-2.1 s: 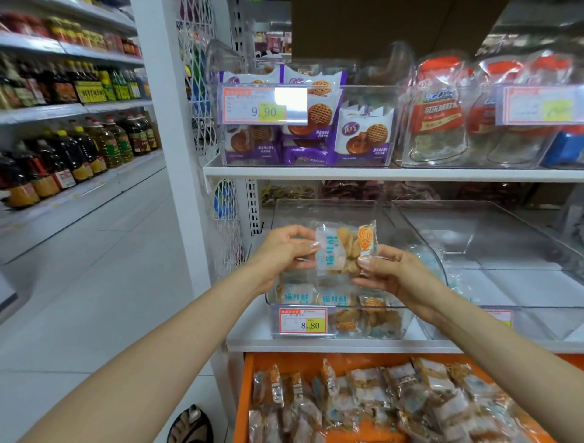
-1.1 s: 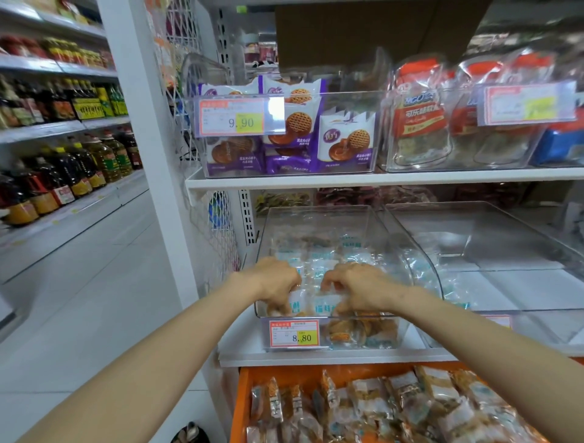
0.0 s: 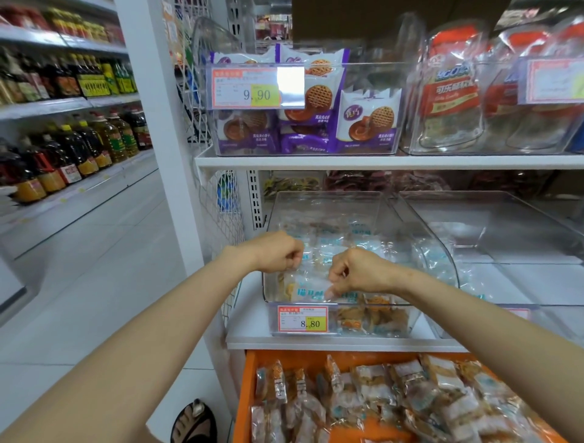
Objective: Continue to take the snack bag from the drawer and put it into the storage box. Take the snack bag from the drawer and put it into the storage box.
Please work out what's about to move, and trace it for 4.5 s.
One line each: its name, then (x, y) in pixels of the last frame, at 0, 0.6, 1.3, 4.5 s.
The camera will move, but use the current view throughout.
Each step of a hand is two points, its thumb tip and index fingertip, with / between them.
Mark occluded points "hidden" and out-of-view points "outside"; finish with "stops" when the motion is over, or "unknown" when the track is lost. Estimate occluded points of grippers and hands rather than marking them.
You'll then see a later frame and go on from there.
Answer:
left hand: (293, 262)/(295, 265) (287, 290)/(282, 276) (287, 285)/(285, 274) outside
right hand: (322, 298)/(341, 291) (314, 296)/(312, 291) (347, 274)/(340, 265) outside

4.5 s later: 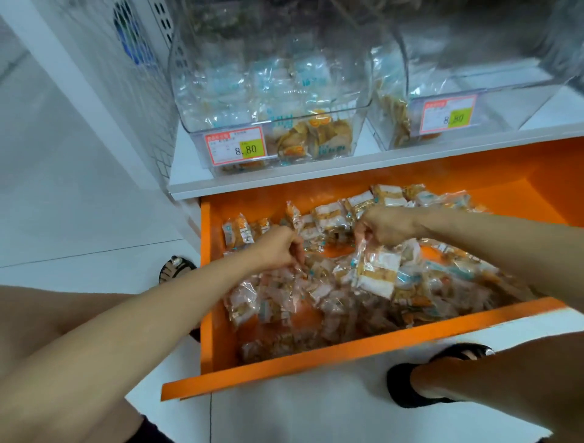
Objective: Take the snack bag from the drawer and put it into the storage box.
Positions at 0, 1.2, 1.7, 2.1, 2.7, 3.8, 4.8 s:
clear snack bag with teal lettering: (294, 274) (305, 10) (243, 26) (253, 69) (252, 75) (212, 2) (208, 1)
clear snack bag with teal lettering: (378, 270) (345, 43) outside (325, 66) (330, 51) (327, 21) (216, 37)
left hand: (300, 267)/(301, 261) (257, 17)/outside (227, 28)/(222, 10) (228, 66)/(236, 72) (243, 80)/(240, 54) outside (181, 55)/(172, 30)
right hand: (368, 246)/(359, 249) (366, 31)/(386, 4) (338, 15)/outside (346, 38)/(338, 31) (332, 59)/(332, 31) (340, 44)/(339, 15) (224, 37)/(226, 29)

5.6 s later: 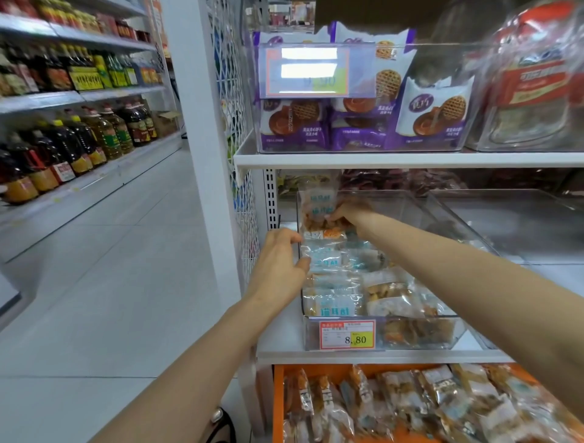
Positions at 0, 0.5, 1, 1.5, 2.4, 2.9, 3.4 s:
clear snack bag with teal lettering: (389, 294) (389, 294) (390, 286) (357, 259) (369, 271) (346, 234) (327, 223)
clear snack bag with teal lettering: (425, 298) (425, 298) (425, 298) (422, 260) (430, 243) (426, 250) (398, 224)
left hand: (307, 249)/(300, 230) (318, 244)/(318, 222) (390, 301)/(381, 270) (337, 249)/(352, 240) (370, 269)/(378, 239) (355, 237)/(340, 215) (336, 219)/(314, 183)
right hand: (327, 219)/(329, 212) (328, 213)/(343, 200) (411, 254)/(403, 234) (403, 265)/(393, 231) (421, 235)/(419, 223) (421, 245)/(409, 212) (394, 236)/(413, 225)

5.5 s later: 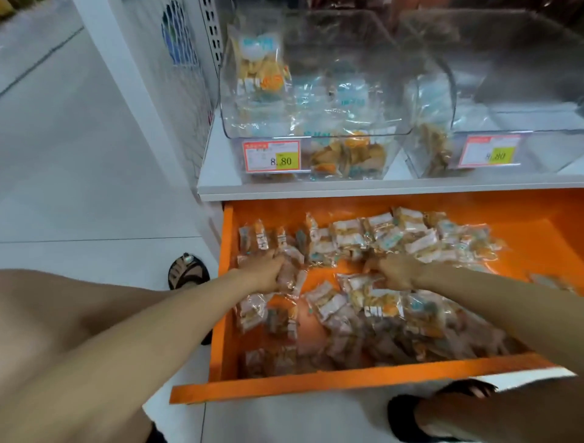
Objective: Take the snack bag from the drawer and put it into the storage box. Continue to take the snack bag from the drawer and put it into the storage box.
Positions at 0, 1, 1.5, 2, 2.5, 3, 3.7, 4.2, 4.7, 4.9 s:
clear snack bag with teal lettering: hidden hidden (358, 332) (383, 309) (479, 206) (477, 55) (272, 45) (265, 52) (259, 42) (264, 50)
clear snack bag with teal lettering: hidden (293, 316) (300, 336) (319, 310) (342, 198) (348, 84) hidden hidden hidden hidden
clear snack bag with teal lettering: hidden hidden hidden hidden (401, 202) (427, 24) hidden hidden (335, 84) (338, 84)

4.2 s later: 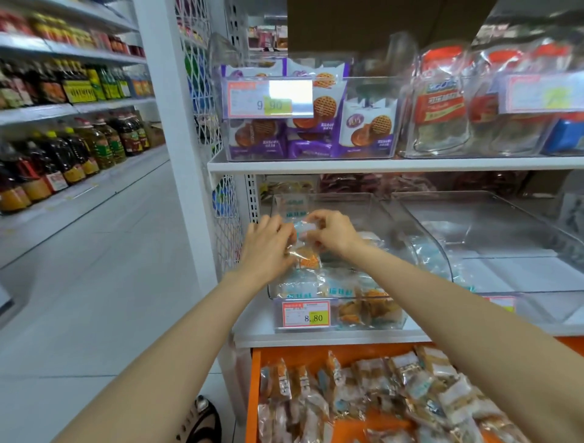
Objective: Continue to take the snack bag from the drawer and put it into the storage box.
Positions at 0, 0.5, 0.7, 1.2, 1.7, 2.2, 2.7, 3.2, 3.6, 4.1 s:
clear snack bag with teal lettering: (304, 244) (302, 243) (304, 245) (306, 248) (299, 232) stops
clear snack bag with teal lettering: hidden hidden hidden (344, 254) (329, 272) (304, 238) (296, 238) (304, 271) (301, 275) (302, 281)
clear snack bag with teal lettering: hidden (350, 247) (353, 247) (363, 203) (367, 221) (360, 247) (358, 244) (356, 253) (363, 249) (354, 228)
left hand: (299, 252)/(293, 234) (305, 250)/(299, 224) (304, 265)/(312, 242) (311, 241)/(310, 221) (322, 252)/(322, 239) (300, 231)/(294, 223) (289, 240)/(282, 230) (311, 277)/(313, 233) (304, 268)/(299, 236) (308, 256)/(307, 234)
right hand: (300, 236)/(303, 225) (336, 248)/(344, 227) (337, 247)/(344, 227) (381, 197)/(382, 206) (376, 223)/(373, 218) (331, 231)/(331, 231) (360, 236)/(368, 239) (358, 244)/(365, 251) (367, 240)/(372, 247) (360, 222)/(364, 219)

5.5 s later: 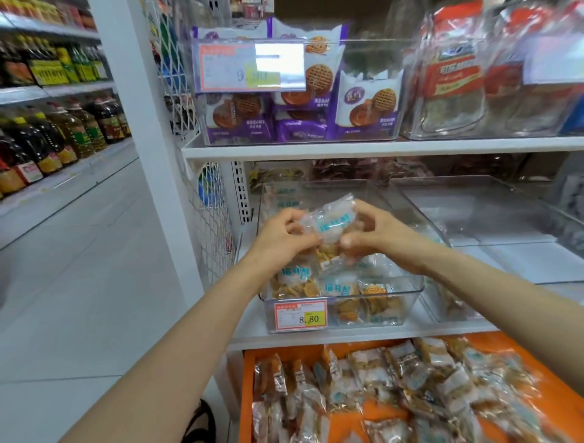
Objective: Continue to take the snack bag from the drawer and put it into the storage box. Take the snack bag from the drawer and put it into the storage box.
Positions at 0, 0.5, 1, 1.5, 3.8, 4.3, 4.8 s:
clear snack bag with teal lettering: (330, 230) (334, 236) (334, 234) (321, 200) stops
bunch of clear snack bags: hidden hidden hidden hidden outside (371, 234) (395, 263)
clear snack bag with teal lettering: hidden hidden hidden hidden (429, 440) (485, 364) (443, 300)
left hand: (322, 237)/(316, 221) (315, 228)/(316, 225) (299, 218)/(316, 229) (276, 214)/(291, 219) (357, 437)/(348, 425) (346, 220)/(351, 230) (390, 224)/(390, 237)
right hand: (332, 246)/(329, 217) (340, 250)/(336, 235) (350, 248)/(336, 229) (319, 199)/(328, 196) (399, 408)/(393, 410) (474, 327)/(483, 323) (445, 265)/(460, 266)

